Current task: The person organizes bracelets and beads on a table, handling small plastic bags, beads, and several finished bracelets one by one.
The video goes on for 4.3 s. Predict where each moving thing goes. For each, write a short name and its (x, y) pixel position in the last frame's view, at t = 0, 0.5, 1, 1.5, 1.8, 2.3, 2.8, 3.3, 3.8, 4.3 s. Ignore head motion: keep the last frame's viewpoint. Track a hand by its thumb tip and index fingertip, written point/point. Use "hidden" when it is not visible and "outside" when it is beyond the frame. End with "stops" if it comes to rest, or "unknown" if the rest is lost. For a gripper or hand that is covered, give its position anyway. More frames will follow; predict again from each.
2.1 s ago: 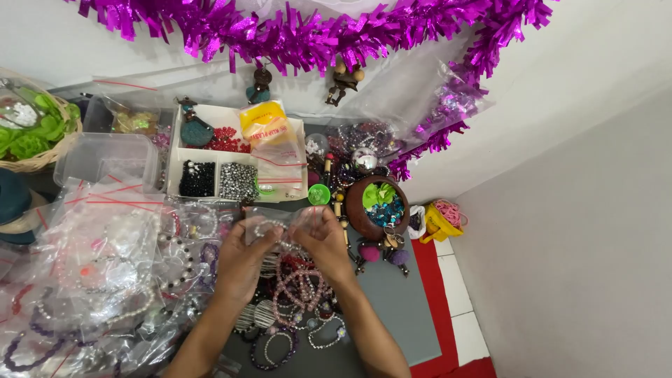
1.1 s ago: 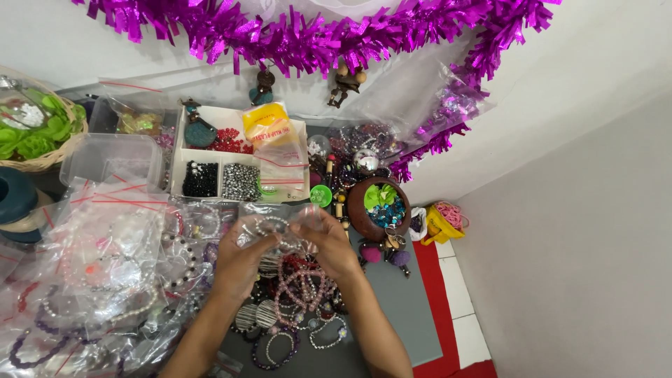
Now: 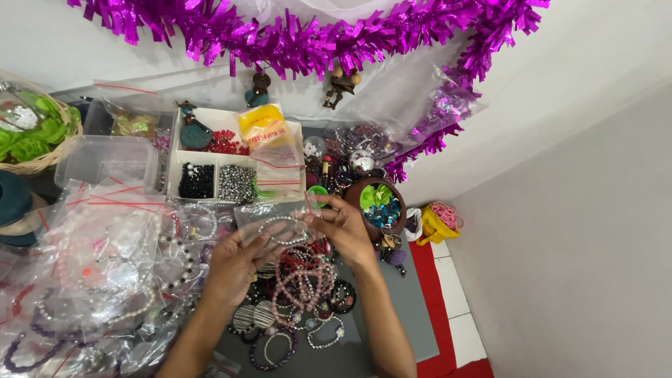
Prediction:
left hand: (268, 235)/(272, 223) (269, 237)/(271, 224) (270, 240)/(268, 223) (268, 238)/(263, 220) (273, 243)/(263, 224) (279, 238)/(266, 224) (266, 228)/(259, 221) (265, 229)/(258, 223) (248, 228)/(254, 226) (256, 226)/(265, 218)
right hand: (307, 218)/(310, 197) (309, 219)/(310, 197) (300, 230)/(303, 202) (294, 220)/(299, 206) (288, 233)/(294, 209) (286, 240)/(294, 217) (287, 239)/(298, 209) (278, 234)/(292, 213) (310, 208)/(304, 207) (308, 217)/(306, 221)

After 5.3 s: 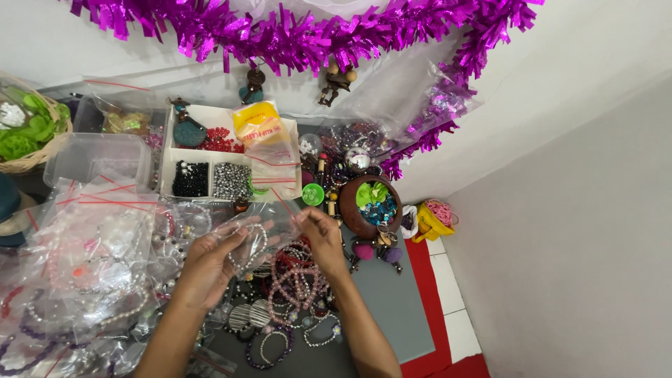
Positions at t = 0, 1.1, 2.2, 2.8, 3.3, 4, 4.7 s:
clear zip bag with silver bead bracelet: (259, 231) (260, 235) (266, 239) (268, 224) (283, 216) (251, 215) (247, 226)
left hand: (248, 232)/(258, 222) (250, 235)/(260, 223) (259, 240)/(263, 227) (255, 240)/(256, 211) (255, 236)/(265, 211) (220, 219)/(213, 220) (223, 229)/(217, 223)
right hand: (297, 217)/(295, 227) (290, 211)/(286, 215) (286, 202)/(284, 203) (287, 213)/(287, 209) (313, 214)/(312, 217) (295, 199)/(290, 198) (280, 211)/(281, 208)

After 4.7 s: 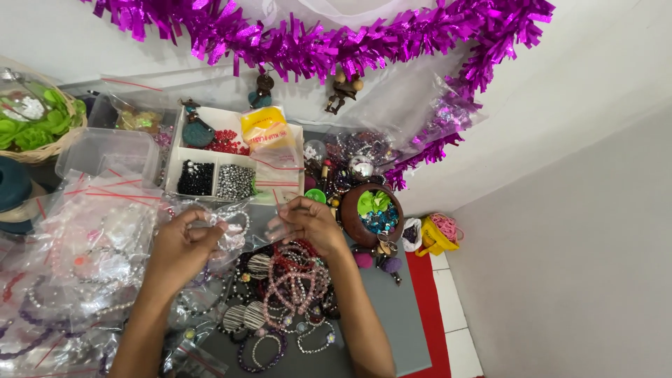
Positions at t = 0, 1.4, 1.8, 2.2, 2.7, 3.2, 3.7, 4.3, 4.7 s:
clear zip bag with silver bead bracelet: (244, 224) (175, 251) stops
small clear zip bag with red seal: hidden (276, 172) (272, 167) (273, 174) (282, 226) (271, 227) stops
left hand: (223, 229)/(217, 222) (198, 283)/(212, 275) (202, 278)/(217, 279) (213, 266)/(224, 262) (277, 253)/(271, 243) (266, 251)/(267, 238) (267, 249)/(267, 235) (261, 241)/(259, 235) (282, 255)/(272, 193)
right hand: (281, 214)/(281, 211) (293, 184)/(290, 179) (282, 178)/(285, 179) (291, 181)/(287, 182) (280, 247)/(285, 255) (265, 252)/(267, 250) (263, 251)/(270, 242) (286, 234)/(293, 238) (288, 228)/(279, 206)

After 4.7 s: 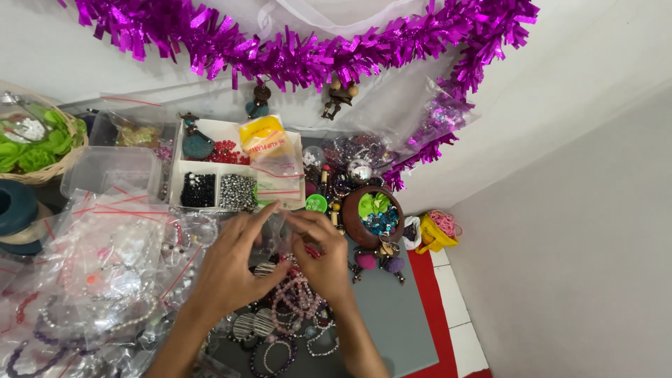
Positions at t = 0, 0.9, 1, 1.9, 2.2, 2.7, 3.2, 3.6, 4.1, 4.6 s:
small clear zip bag with red seal: (273, 235) (270, 235) (270, 235) (246, 230) (237, 232) stops
bunch of pink and red bead bracelets: (295, 294) (295, 294) (295, 294) (296, 281) (308, 250) (308, 295) stops
dark bracelet with striped disc: (267, 272) (267, 272) (267, 272) (267, 272) (267, 272) (266, 266) (264, 259) (263, 253) (260, 260) (260, 260)
left hand: (289, 262)/(276, 202) (299, 254)/(264, 197) (292, 249)/(266, 200) (269, 239)/(244, 197) (260, 240)/(236, 203) (261, 241)/(243, 203) (259, 244)/(237, 206) (256, 244)/(234, 207) (251, 245)/(232, 209) (257, 246)/(240, 207)
right hand: (294, 235)/(285, 214) (284, 243)/(285, 243) (283, 243)/(282, 242) (295, 286)/(293, 251) (313, 261)/(309, 234) (270, 298)/(254, 297) (270, 290)/(268, 285) (307, 241)/(292, 236) (304, 251)/(296, 245) (256, 292)/(268, 292)

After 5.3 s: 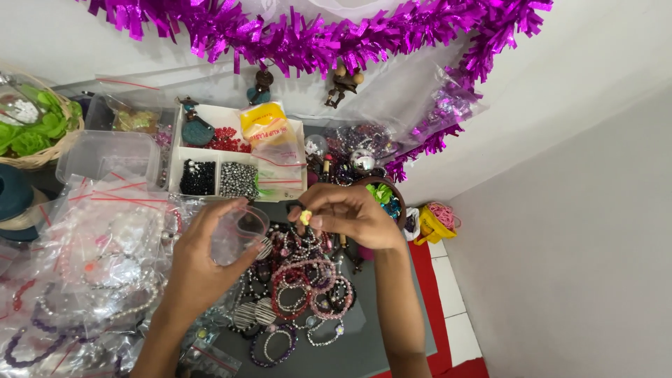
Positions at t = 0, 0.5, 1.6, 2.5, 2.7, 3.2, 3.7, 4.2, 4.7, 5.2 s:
small clear zip bag with red seal: (239, 231) (246, 238) (250, 233) (259, 235) (260, 235) (267, 237) (272, 230) (265, 227) stops
black bead bracelet with yellow flower: (298, 216) (276, 220) (275, 217) (274, 228) (275, 228) (274, 233) (272, 232) (272, 224) (257, 228) (256, 231)
left hand: (259, 247)/(241, 201) (276, 252)/(245, 197) (281, 248)/(234, 181) (283, 256)/(252, 182) (284, 256)/(253, 181) (289, 255)/(271, 183) (297, 262)/(273, 183) (184, 218)/(265, 210) (253, 231)/(271, 206) (241, 231)/(264, 203)
right hand: (310, 224)/(298, 218) (292, 223)/(281, 216) (297, 220)/(293, 214) (297, 226)/(293, 220) (299, 227)/(295, 219) (290, 230)/(289, 228) (290, 225)/(292, 225) (297, 216)/(300, 215) (310, 229)/(310, 216) (312, 228)/(305, 236)

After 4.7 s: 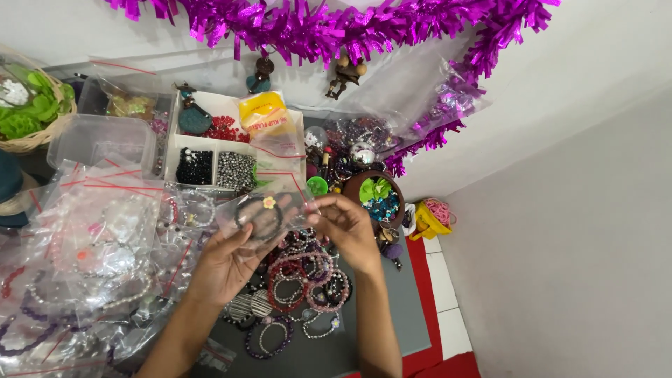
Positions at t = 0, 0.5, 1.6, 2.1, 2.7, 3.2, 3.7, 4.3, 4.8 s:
small clear zip bag with red seal: (265, 213) (267, 214) (258, 226) (257, 228) (265, 232) stops
black bead bracelet with yellow flower: (258, 218) (257, 222) (252, 235) (250, 237) (256, 241) stops
left hand: (254, 222)/(272, 197) (242, 222)/(265, 194) (233, 228)/(264, 208) (229, 230)/(259, 208) (237, 236)/(256, 232) (239, 236)/(262, 222) (243, 240)/(263, 230) (239, 240)/(261, 231) (234, 231)/(267, 215)
right hand: (311, 221)/(311, 208) (312, 220)/(305, 228) (299, 218)/(298, 220) (299, 222)/(298, 229) (304, 217)/(300, 225) (306, 211)/(300, 212) (301, 206)/(299, 208) (297, 197)/(295, 199) (299, 205)/(299, 213)

